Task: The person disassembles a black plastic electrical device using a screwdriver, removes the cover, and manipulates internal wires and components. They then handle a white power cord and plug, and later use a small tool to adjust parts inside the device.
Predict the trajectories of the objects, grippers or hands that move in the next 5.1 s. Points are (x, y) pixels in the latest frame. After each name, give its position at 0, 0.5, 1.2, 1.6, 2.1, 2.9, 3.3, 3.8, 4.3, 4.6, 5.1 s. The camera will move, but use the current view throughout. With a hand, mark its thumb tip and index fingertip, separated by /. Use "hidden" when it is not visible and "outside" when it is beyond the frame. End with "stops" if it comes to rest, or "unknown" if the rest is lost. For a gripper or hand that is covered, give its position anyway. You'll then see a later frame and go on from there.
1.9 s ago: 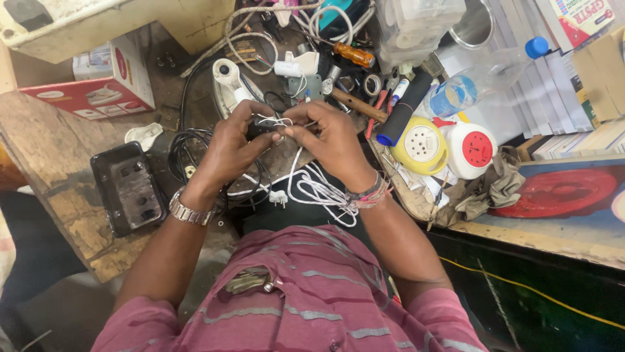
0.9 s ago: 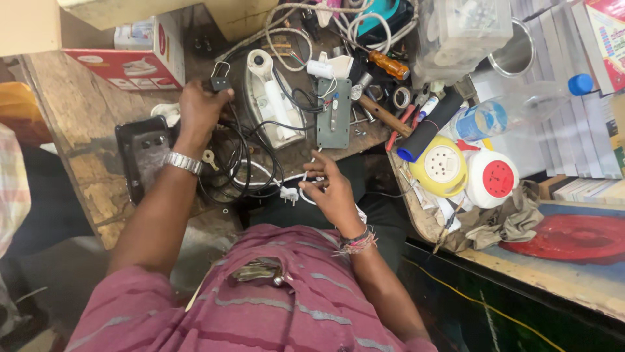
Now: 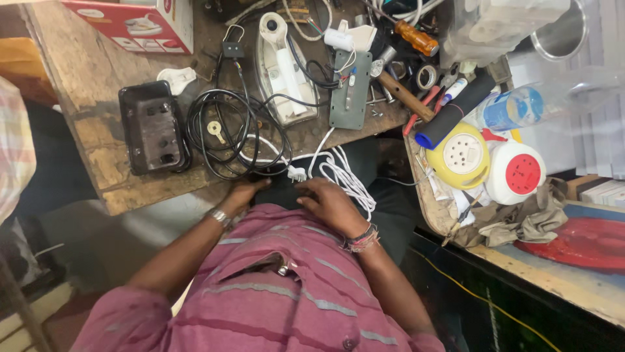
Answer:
black power cord: (229, 132) (228, 137) (239, 136) (253, 146) (246, 142) (246, 135) (241, 132) (237, 142) (226, 145) (226, 140) (233, 140)
left hand: (274, 175)/(271, 179) (247, 202)/(241, 209) (221, 137)/(223, 119) (244, 126)/(253, 113) (236, 142)/(219, 137) (213, 109)/(200, 104) outside unknown
right hand: (299, 202)/(298, 188) (293, 208)/(291, 193) (341, 192)/(329, 199) (371, 172)/(363, 167) (360, 164)/(351, 160) (346, 215)/(341, 205) (471, 193)/(457, 185) outside (600, 302)/(597, 293) (571, 313)/(573, 304) (503, 308)/(511, 298)

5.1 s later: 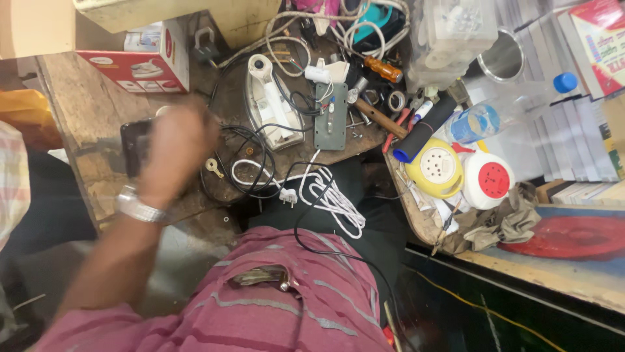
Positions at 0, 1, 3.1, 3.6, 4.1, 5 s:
black power cord: (237, 164) (226, 169) outside (307, 288) (226, 166) (226, 166)
left hand: (212, 121)/(201, 118) (431, 286)/(428, 272) (353, 309)/(361, 309) (357, 328)/(375, 326) (306, 274)/(313, 268) (253, 257)/(247, 254)
right hand: (496, 297)/(502, 287) (463, 312)/(469, 304) unknown

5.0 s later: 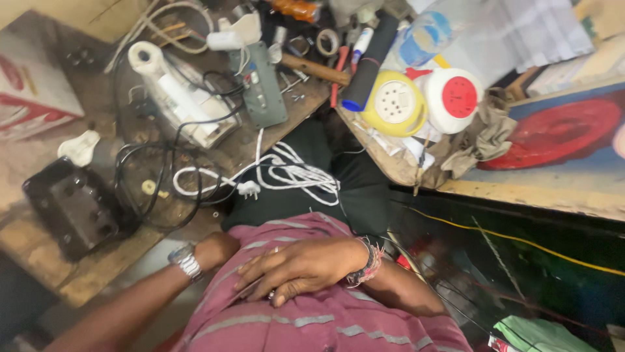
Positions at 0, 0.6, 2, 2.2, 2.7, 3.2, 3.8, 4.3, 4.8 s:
orange-handled screwdriver: (292, 8) (292, 8) (306, 62) (298, 86) (287, 91) (281, 94) (275, 99) stops
right hand: (281, 312)/(255, 303) (275, 97)/(270, 68) (295, 70)/(307, 48) (284, 95)/(295, 76) (273, 99)/(283, 77) (270, 103)/(277, 82) (264, 109)/(272, 87) stops

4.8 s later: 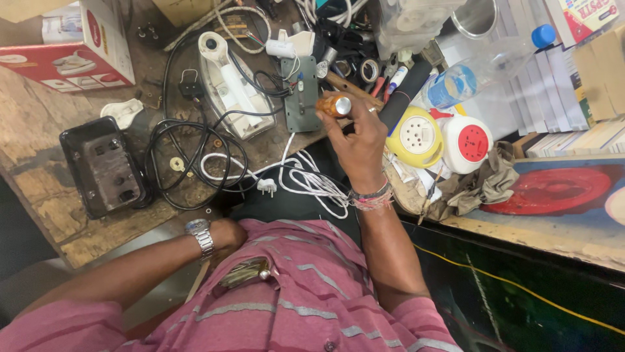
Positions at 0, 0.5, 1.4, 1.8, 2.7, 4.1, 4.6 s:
small black connector with white wire loop: (190, 89) (190, 89) (190, 89) (190, 89) (190, 89) (191, 87) (245, 126)
black power cord: (195, 162) (195, 162) (195, 162) (195, 162) (195, 162) (195, 162) (205, 171)
orange-handled screwdriver: (332, 106) (338, 108) (337, 107) (337, 107) (384, 65) stops
left hand: (237, 244)/(237, 244) (240, 242)/(240, 242) (243, 243)/(240, 243) (246, 244)/(249, 243) (250, 242)/(249, 241) (189, 81)/(185, 81) (236, 133)/(234, 119)
right hand: (321, 112)/(333, 95) (326, 113)/(337, 97) (324, 114)/(337, 96) (325, 117)/(337, 101) (394, 93)/(397, 86) (443, 232)/(447, 228) (260, 123)/(256, 105)

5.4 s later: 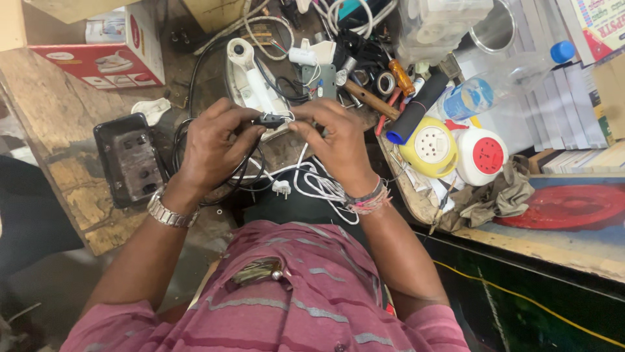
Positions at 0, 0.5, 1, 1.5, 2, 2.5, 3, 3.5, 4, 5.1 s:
small black connector with white wire loop: (271, 120) (278, 122) (276, 123) (267, 121) (249, 106) (219, 91) stops
orange-handled screwdriver: (400, 75) (400, 75) (400, 75) (400, 75) (400, 75) (400, 75) (400, 75) (404, 73) (443, 79) (374, 108)
left hand: (260, 129)/(257, 117) (266, 133)/(264, 119) (267, 135)/(264, 121) (259, 131)/(257, 118) (238, 112)/(233, 104) (215, 85)/(214, 91) (217, 86)/(213, 94) (296, 219)/(292, 213) (292, 226)/(280, 231) (296, 219)/(280, 222)
right hand: (293, 126)/(295, 109) (296, 118)/(294, 107) (291, 117)/(291, 108) (288, 121)/(285, 112) (303, 126)/(321, 85) (342, 149)/(353, 126) (396, 115)/(401, 102) (402, 81)/(414, 69) (438, 80)/(457, 68) (355, 111)/(371, 102)

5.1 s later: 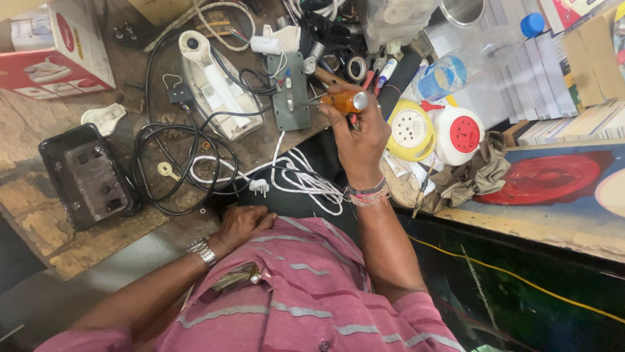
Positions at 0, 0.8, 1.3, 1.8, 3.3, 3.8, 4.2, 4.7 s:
orange-handled screwdriver: (342, 101) (332, 105) (325, 105) (385, 102) (371, 79) stops
small yellowish tester screwdriver: hidden hidden hidden hidden hidden (241, 306) (315, 134) (305, 88)
left hand: (276, 217)/(261, 221) (276, 217)/(260, 222) (275, 217)/(259, 221) (275, 216)/(260, 220) (270, 253)/(279, 242) (266, 246)/(277, 249) (289, 224)/(268, 229) (289, 217)/(267, 223)
right hand: (323, 104)/(339, 93) (313, 110)/(331, 93) (308, 112)/(324, 92) (365, 101)/(388, 88) (289, 301)/(276, 287) (245, 319)/(232, 304) (331, 105)/(311, 109) (322, 49)/(310, 64)

